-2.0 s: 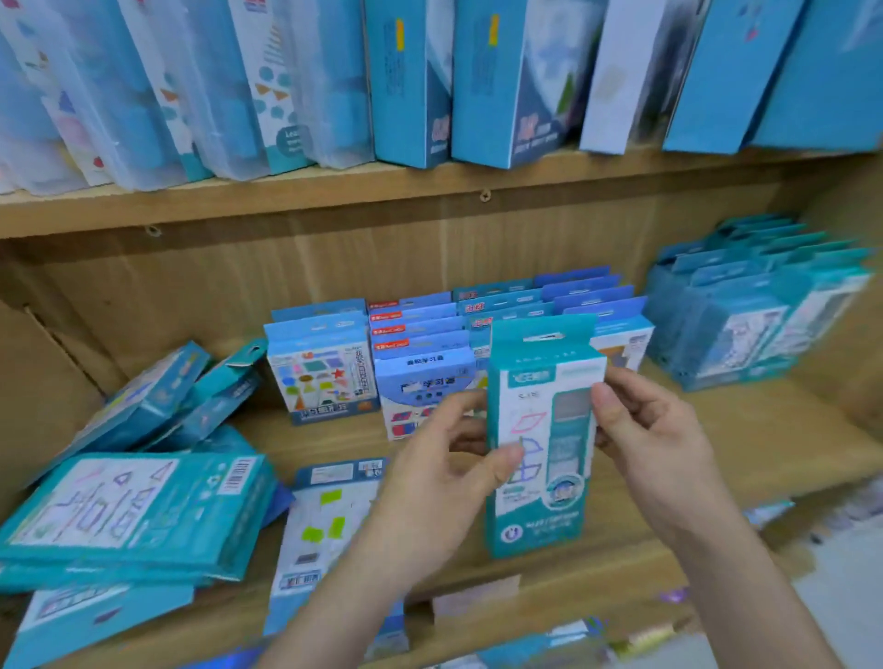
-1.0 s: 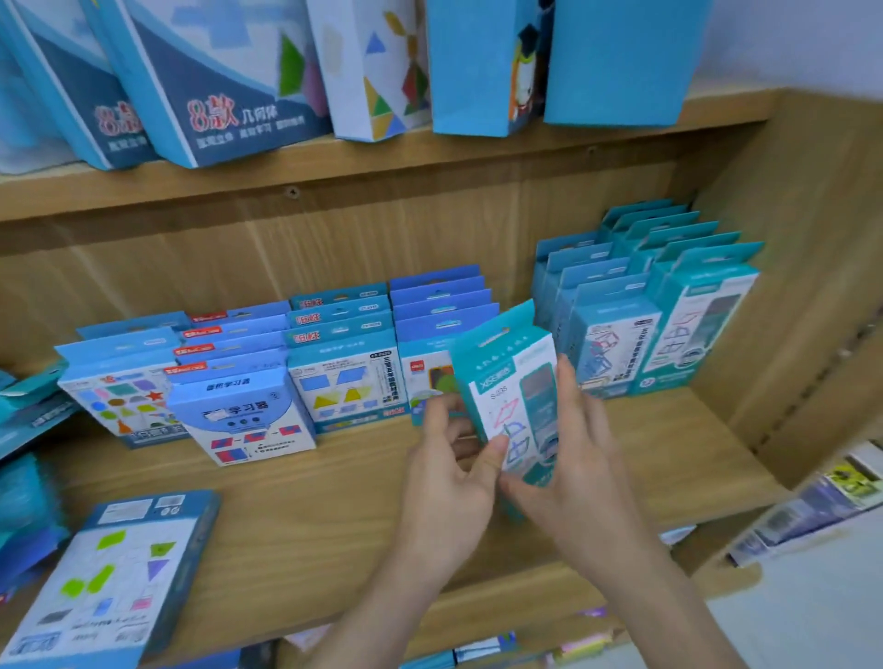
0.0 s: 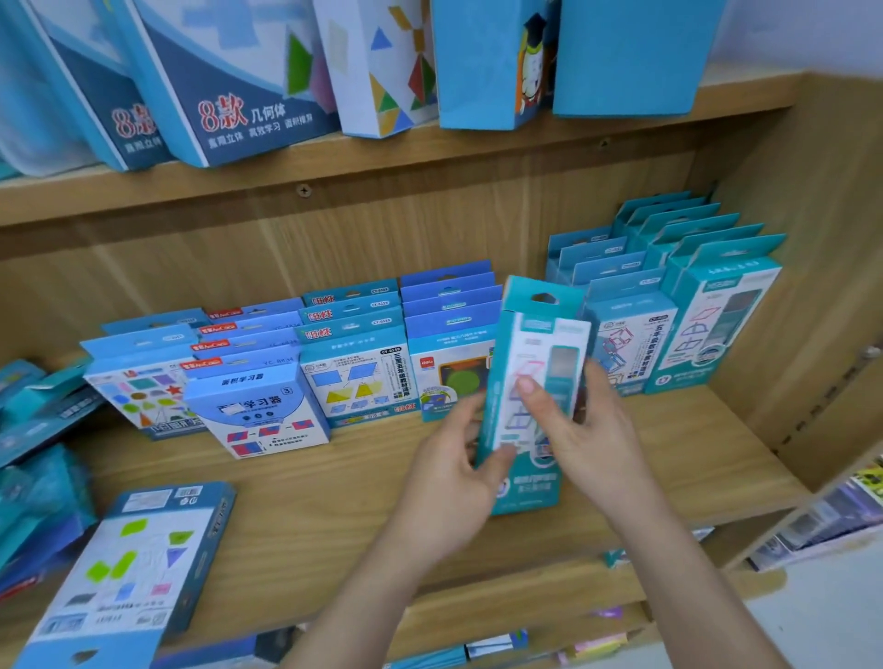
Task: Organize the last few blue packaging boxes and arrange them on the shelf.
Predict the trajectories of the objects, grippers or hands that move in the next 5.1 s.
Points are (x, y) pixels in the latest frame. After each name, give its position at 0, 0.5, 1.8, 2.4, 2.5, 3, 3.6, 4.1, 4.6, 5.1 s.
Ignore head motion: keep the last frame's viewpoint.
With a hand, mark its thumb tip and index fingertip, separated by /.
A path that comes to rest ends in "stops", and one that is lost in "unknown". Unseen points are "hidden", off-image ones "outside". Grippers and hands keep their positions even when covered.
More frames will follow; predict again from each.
tall teal magnetic geometry box: (535, 397) (524, 390) (708, 318) (722, 321) stops
blue box with colorful shapes: (131, 572) (131, 572) (131, 572) (131, 572) (131, 572) (131, 572) (122, 567) (150, 564) (124, 523) (52, 394)
left hand: (513, 442)/(507, 398) (504, 429)/(498, 391) (701, 331)/(674, 323) (626, 333)/(638, 330) (559, 355)/(586, 348) (152, 612)/(167, 565) outside outside (71, 561)/(33, 492) outside
right hand: (517, 378)/(537, 366) (564, 369)/(568, 330) (725, 317)/(737, 231) (691, 304)/(692, 242) (653, 311)/(640, 266) (314, 492)/(286, 465) (127, 570)/(133, 504) (159, 549)/(188, 520) (130, 544)/(64, 396) (41, 388)/(20, 325)

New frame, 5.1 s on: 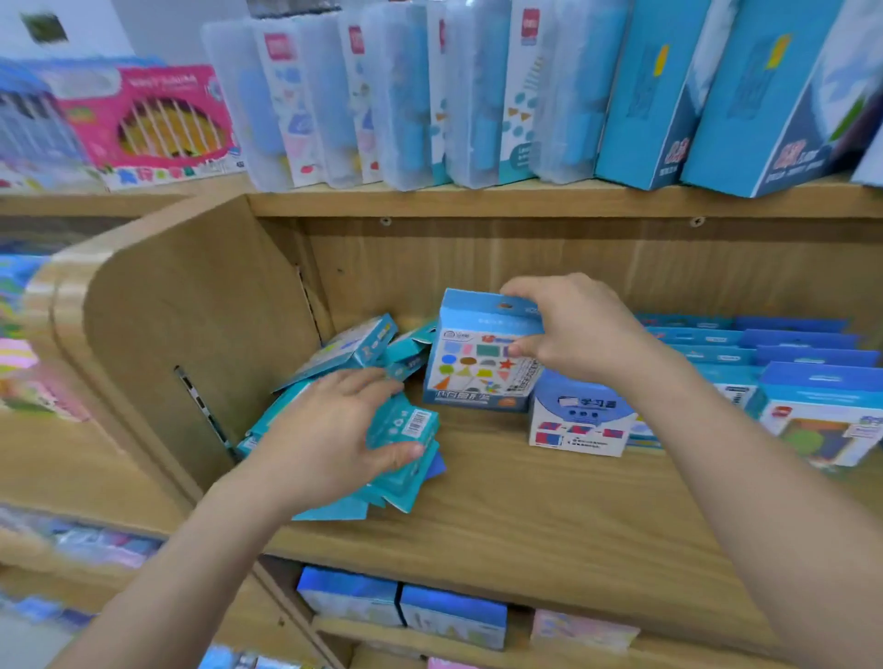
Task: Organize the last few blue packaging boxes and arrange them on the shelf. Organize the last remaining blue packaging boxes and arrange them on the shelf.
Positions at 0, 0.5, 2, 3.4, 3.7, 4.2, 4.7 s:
blue box with colorful shapes: (483, 352) (484, 380) (478, 386) stops
tall teal magnetic geometry box: (410, 345) (401, 340) (444, 297) (662, 457) (801, 475) outside outside
left hand: (432, 446)/(409, 375) (418, 349)/(424, 318) (390, 266)/(391, 242) (628, 430)/(625, 408) (731, 471)/(759, 441) outside outside
right hand: (503, 346)/(493, 294) (497, 363)/(486, 318) (538, 317)/(512, 292) (654, 492)/(701, 404) outside outside outside

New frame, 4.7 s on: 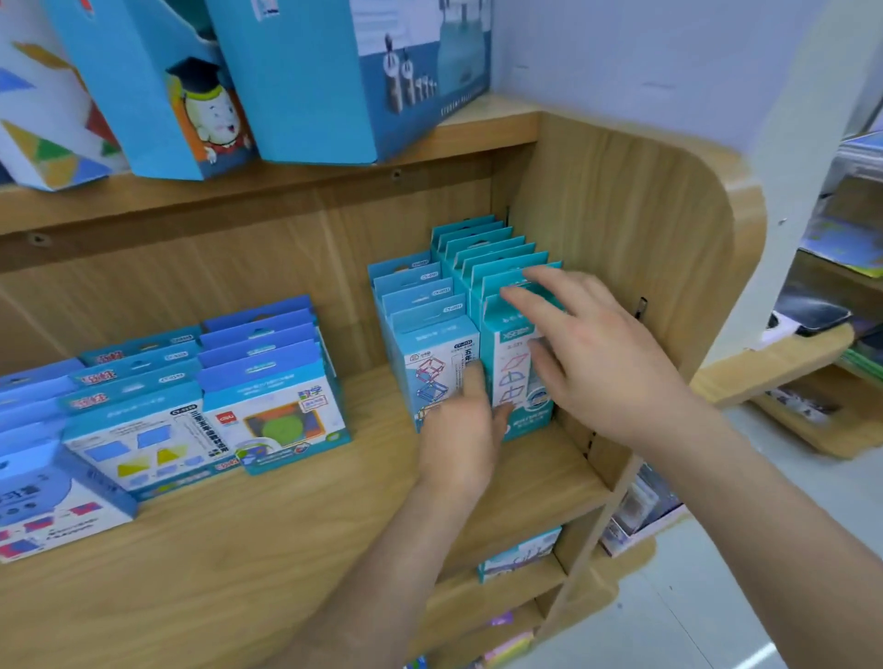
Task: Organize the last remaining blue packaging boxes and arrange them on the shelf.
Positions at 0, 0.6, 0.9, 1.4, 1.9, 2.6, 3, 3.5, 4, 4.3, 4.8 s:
tall teal magnetic geometry box: (521, 359) (522, 359) (522, 361) (505, 319) stops
left hand: (507, 399)/(480, 372) (514, 391)/(486, 406) (512, 394)/(483, 398) (364, 444)/(386, 425) outside outside outside outside outside outside outside
right hand: (539, 345)/(515, 290) (517, 310)/(497, 264) (522, 288)/(498, 257) (426, 345)/(401, 319) (123, 558)/(93, 493) outside outside outside outside outside outside

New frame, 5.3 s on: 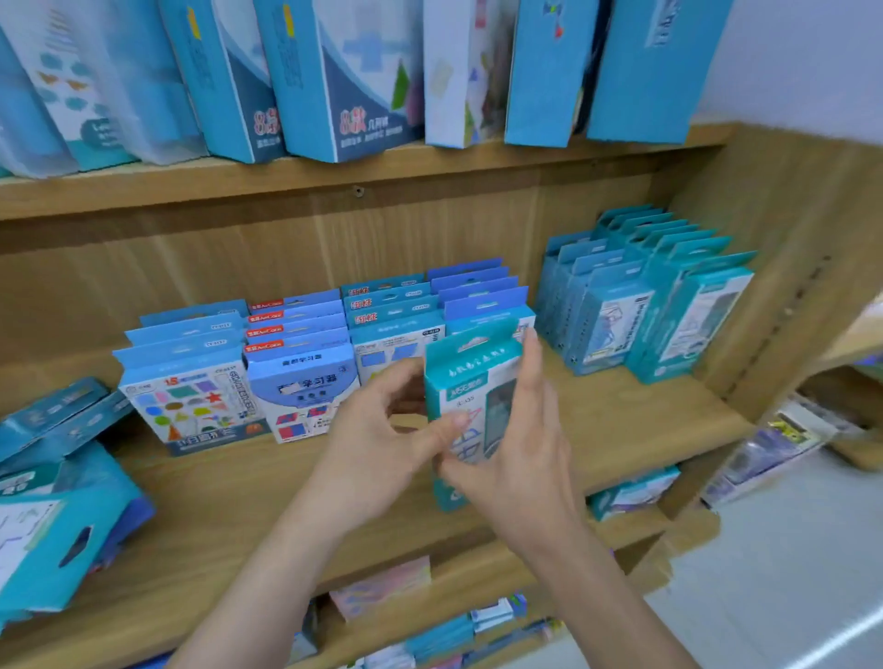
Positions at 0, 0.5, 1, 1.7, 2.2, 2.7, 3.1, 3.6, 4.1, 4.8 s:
tall teal magnetic geometry box: (473, 411) (642, 355) (675, 335) (690, 345) (695, 342) (704, 342) stops
blue box with parallelograms and yellow triangles: (80, 425) (80, 425) (80, 425) (80, 425) (80, 425) (80, 425) (80, 425) (78, 419) (36, 425) outside
teal and white box with red S: (44, 414) (44, 414) (44, 414) (44, 414) (44, 414) (44, 414) (44, 414) (74, 407) (37, 416) outside
left hand: (468, 416)/(460, 371) (661, 330)/(661, 309) (688, 338)/(655, 316) (720, 338)/(680, 307) (728, 332)/(689, 302) (510, 372)/(527, 359) (92, 466)/(110, 442) (32, 460)/(26, 401) outside/(34, 369) outside
right hand: (431, 448)/(529, 327) (777, 294)/(768, 231) (701, 255)/(687, 250) (736, 238)/(713, 221) (743, 245)/(721, 228) (576, 330)/(552, 312) (317, 434)/(295, 405) (42, 487)/(24, 436) outside outside

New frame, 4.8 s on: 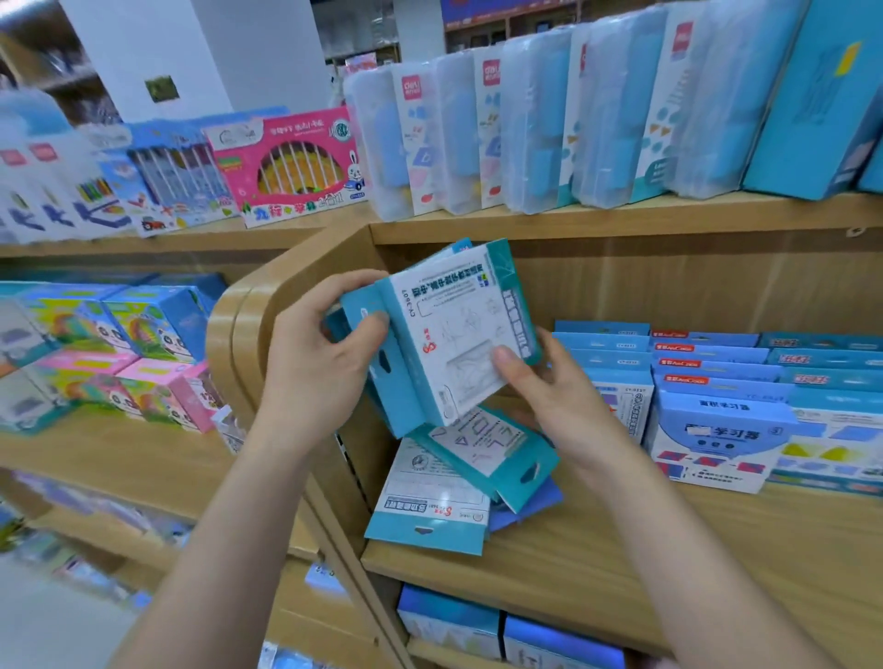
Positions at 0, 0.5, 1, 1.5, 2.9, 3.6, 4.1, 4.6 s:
blue box with parallelograms and yellow triangles: (414, 338) (503, 393) (671, 442) (718, 523) (801, 474) (863, 456) (858, 456) (833, 463)
teal and white box with red S: (444, 335) (669, 361) outside outside outside outside outside outside
left hand: (381, 305)/(392, 275) (477, 327)/(476, 303) (706, 381)/(672, 324) (799, 538)/(823, 461) (772, 474)/(757, 389) (822, 462)/(828, 386) (809, 474)/(831, 402) outside
right hand: (484, 351)/(511, 322) (737, 386)/(710, 357) outside outside outside outside outside outside

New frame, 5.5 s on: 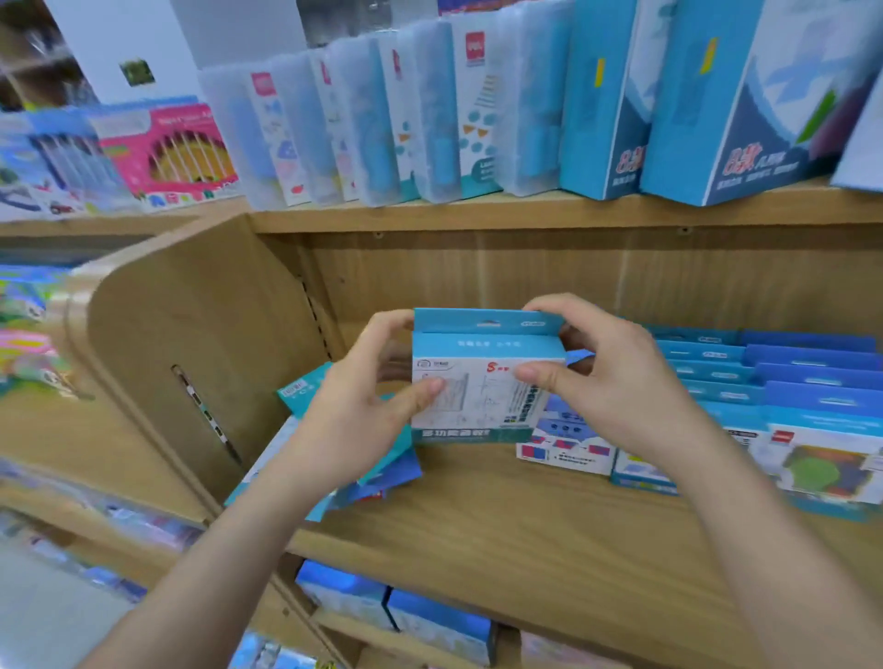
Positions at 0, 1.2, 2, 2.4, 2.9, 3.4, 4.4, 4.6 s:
teal and white box with red S: (483, 377) (397, 347) stops
tall teal magnetic geometry box: (315, 397) (315, 397) (315, 397) (332, 412) (401, 385) (434, 406) outside outside
left hand: (442, 383)/(432, 321) (381, 332)/(373, 313) (351, 332)/(371, 328) (318, 468)/(325, 417) (308, 473)/(310, 408) (326, 422)/(322, 350) (880, 491)/(858, 451) outside
right hand: (514, 365)/(513, 314) (472, 344)/(460, 318) (383, 371)/(398, 342) (305, 458)/(349, 377) (412, 385)/(411, 397) (456, 411)/(442, 426) outside outside

